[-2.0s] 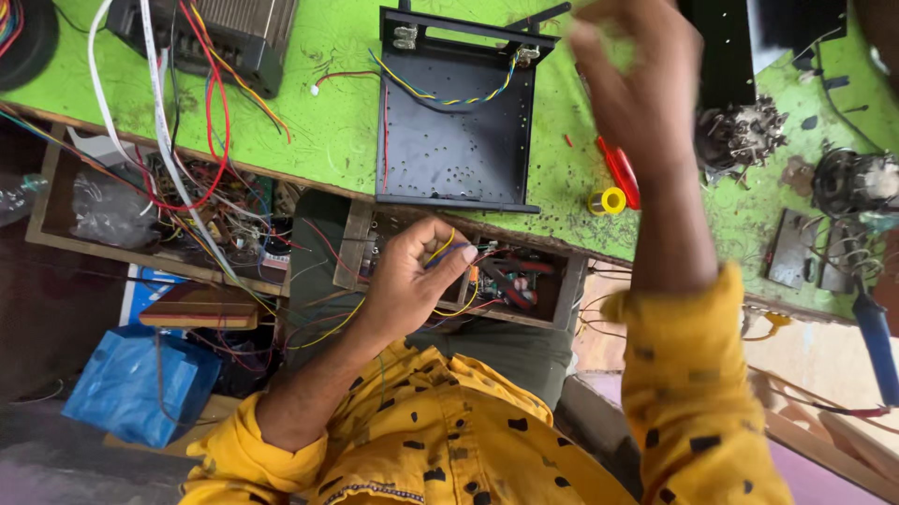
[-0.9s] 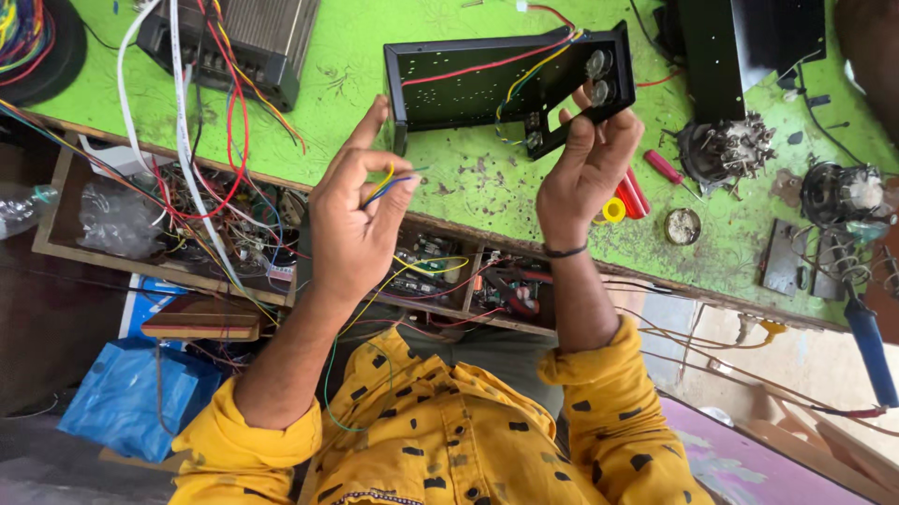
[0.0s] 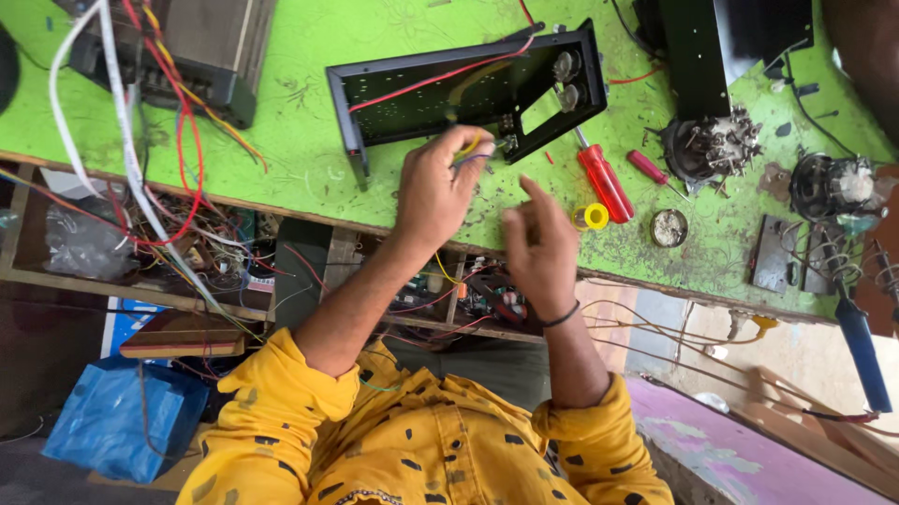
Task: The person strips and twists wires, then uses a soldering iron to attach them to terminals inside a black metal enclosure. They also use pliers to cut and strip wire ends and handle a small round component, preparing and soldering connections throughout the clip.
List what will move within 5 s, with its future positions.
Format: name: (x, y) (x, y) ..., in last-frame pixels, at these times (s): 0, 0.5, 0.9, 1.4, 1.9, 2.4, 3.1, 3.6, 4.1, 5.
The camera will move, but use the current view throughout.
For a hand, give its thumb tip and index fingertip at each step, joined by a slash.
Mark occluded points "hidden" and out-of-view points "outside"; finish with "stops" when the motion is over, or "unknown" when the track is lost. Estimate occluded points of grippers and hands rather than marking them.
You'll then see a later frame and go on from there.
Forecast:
bunch of yellow, blue and green wires: (469, 151) (459, 164) (466, 163) (482, 157) (493, 160) (478, 164) (482, 152) (481, 153) (481, 155) (495, 147)
blue-handled soldering iron: (857, 332) (857, 332) (857, 332) (857, 332) (857, 332) (857, 332) (724, 376) (703, 361) (698, 360) (734, 371)
left hand: (492, 151)/(490, 137) (476, 152)/(472, 145) (485, 153)/(480, 146) (502, 153)/(497, 144) (514, 162)/(504, 156) (505, 163)/(500, 155) (502, 144)/(502, 131) (501, 145)/(500, 133) (504, 151)/(502, 137) (508, 150)/(509, 133)
right hand: (518, 212)/(529, 178) (484, 187)/(527, 137) (501, 190)/(520, 140) (544, 217)/(557, 190) (608, 272)/(611, 258) outside (750, 392)/(748, 377) (729, 376)/(736, 364) (725, 375)/(729, 362) (765, 381)/(820, 388)

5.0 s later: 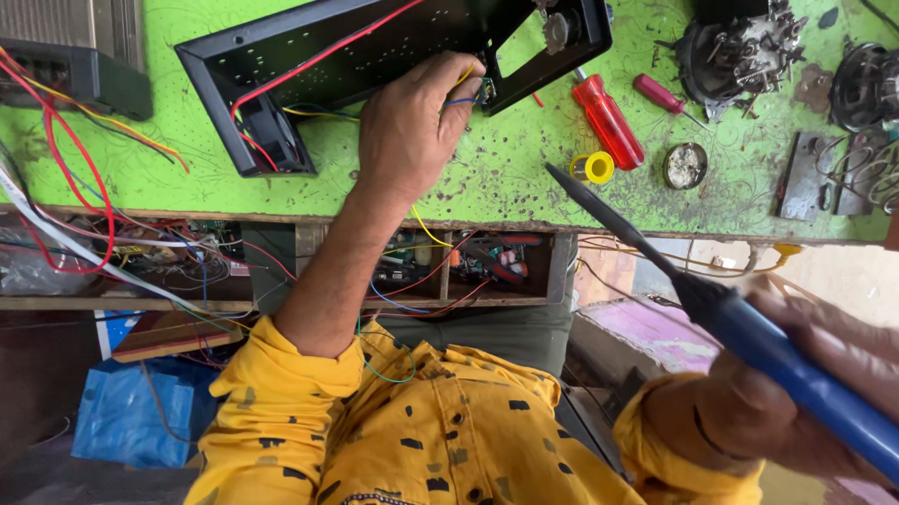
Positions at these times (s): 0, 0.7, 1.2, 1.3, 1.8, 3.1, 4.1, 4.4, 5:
bunch of yellow, blue and green wires: (461, 90) (465, 88) (465, 89) (464, 89) (467, 89) (468, 90) (446, 104) (445, 102) (428, 163)
blue-handled soldering iron: (751, 334) (633, 166) (604, 145) (598, 139) (596, 123) (606, 145) (766, 289) (760, 291) (693, 280)
left hand: (476, 92)/(476, 70) (479, 91)/(475, 68) (479, 91)/(476, 71) (477, 91)/(475, 70) (478, 92)/(476, 70) (474, 97)/(479, 70) (460, 97)/(463, 67) (457, 107)/(455, 90) unknown
right hand: (789, 350)/(851, 350) (591, 157)/(640, 134) (560, 147)/(592, 123) (560, 145)/(588, 120) (555, 133)/(583, 111) (577, 152)/(603, 137) (776, 319)/(777, 304) (771, 326)/(765, 309) unknown

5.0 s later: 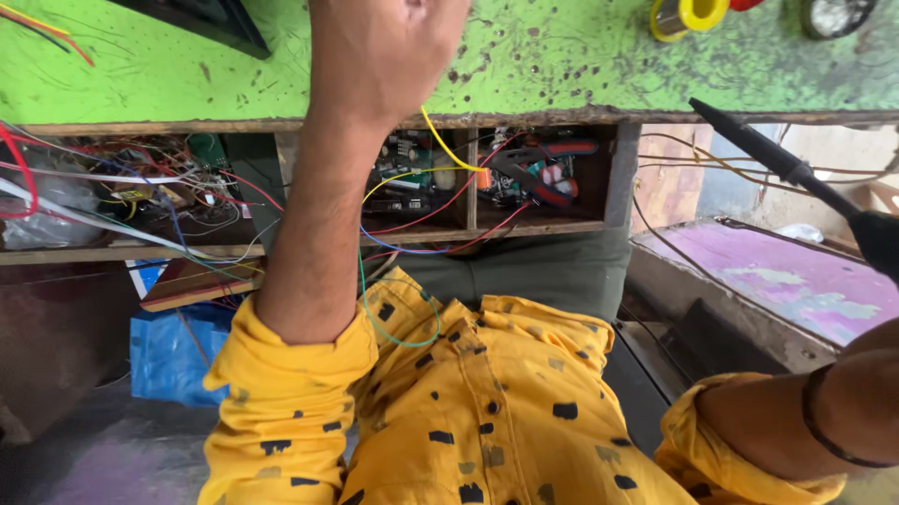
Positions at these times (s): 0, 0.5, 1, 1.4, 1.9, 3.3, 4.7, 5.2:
bunch of yellow, blue and green wires: (432, 11) (415, 98) outside outside (427, 11) outside outside outside
blue-handled soldering iron: (867, 172) (771, 163) outside outside outside (804, 222) (636, 128) (633, 119)

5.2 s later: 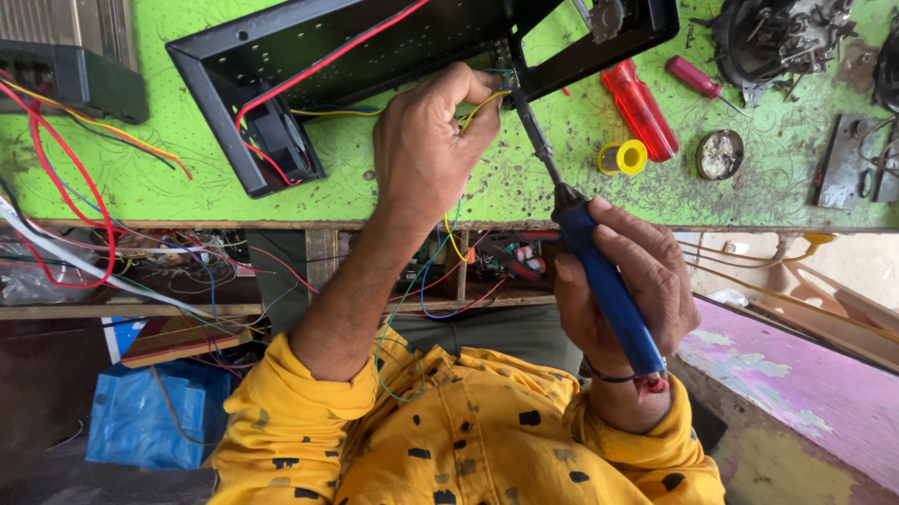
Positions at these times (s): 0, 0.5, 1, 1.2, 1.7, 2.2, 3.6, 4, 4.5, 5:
bunch of yellow, blue and green wires: (475, 112) (473, 113) (468, 108) (445, 104) (422, 104) (422, 104) (450, 227) (452, 230) (460, 228) (463, 227)
blue-handled soldering iron: (590, 247) (629, 287) (837, 330) (788, 336) (735, 321) (729, 315) (637, 299) (591, 270) (556, 252) (545, 245)
left hand: (498, 101)/(481, 102) (496, 99)/(478, 99) (496, 98)/(477, 99) (493, 98)/(481, 94) (469, 90)/(466, 69) (467, 93)/(464, 82) (496, 91)/(504, 71) (501, 89)/(506, 68) stops
right hand: (561, 249)/(609, 234) (607, 314)/(668, 285) (867, 369)/(889, 347) (812, 341)/(834, 333) (741, 318)/(756, 311) (740, 315)/(753, 305) (621, 303)/(670, 278) (567, 275)/(613, 254) (528, 246)/(566, 231) (513, 238)/(550, 228)

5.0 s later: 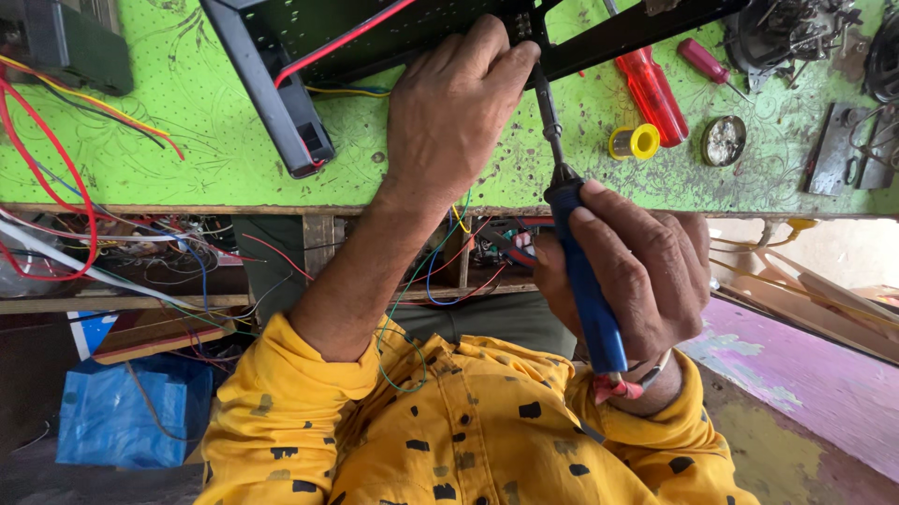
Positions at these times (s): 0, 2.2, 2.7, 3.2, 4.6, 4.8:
black metal enclosure: (400, 32) (400, 32) hidden hidden (396, 154) (390, 143)
bunch of yellow, blue and green wires: (458, 213) (425, 107) (410, 138) (410, 138) (484, 45) (485, 49)
blue-handled soldering iron: (575, 231) hidden outside hidden outside outside
left hand: (523, 70)/(527, 46) (530, 137)/(509, 121) unknown

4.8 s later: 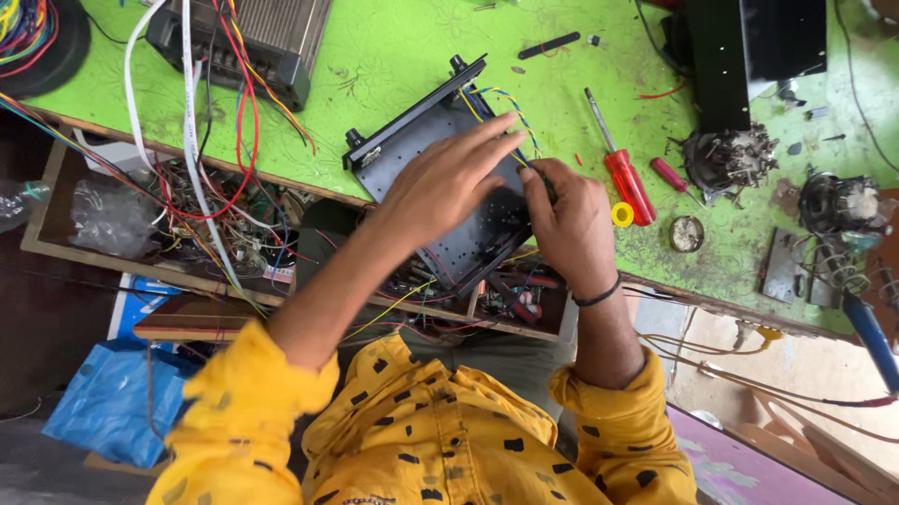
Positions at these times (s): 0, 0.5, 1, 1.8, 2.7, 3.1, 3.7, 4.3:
bunch of yellow, blue and green wires: (517, 154) (533, 167) (506, 190) (524, 203) (487, 213) (460, 207) (484, 224) (507, 206)
red and black handled cutting pliers: (515, 295) (515, 295) (515, 295) (515, 295) hidden hidden (599, 317) (545, 222)
left hand: (498, 178)/(513, 137) (523, 162)/(523, 142) (513, 199)/(515, 210) (522, 203)/(526, 214) (493, 210)/(497, 217) (474, 209)/(477, 214) (476, 223)/(478, 222) (483, 217)/(500, 186)
right hand: (528, 174)/(530, 171) (550, 179)/(552, 172) (518, 199)/(518, 187) (528, 204)/(538, 202) (504, 301)/(524, 276) (511, 289)/(517, 269) (612, 327)/(590, 353) (563, 244)/(579, 252)

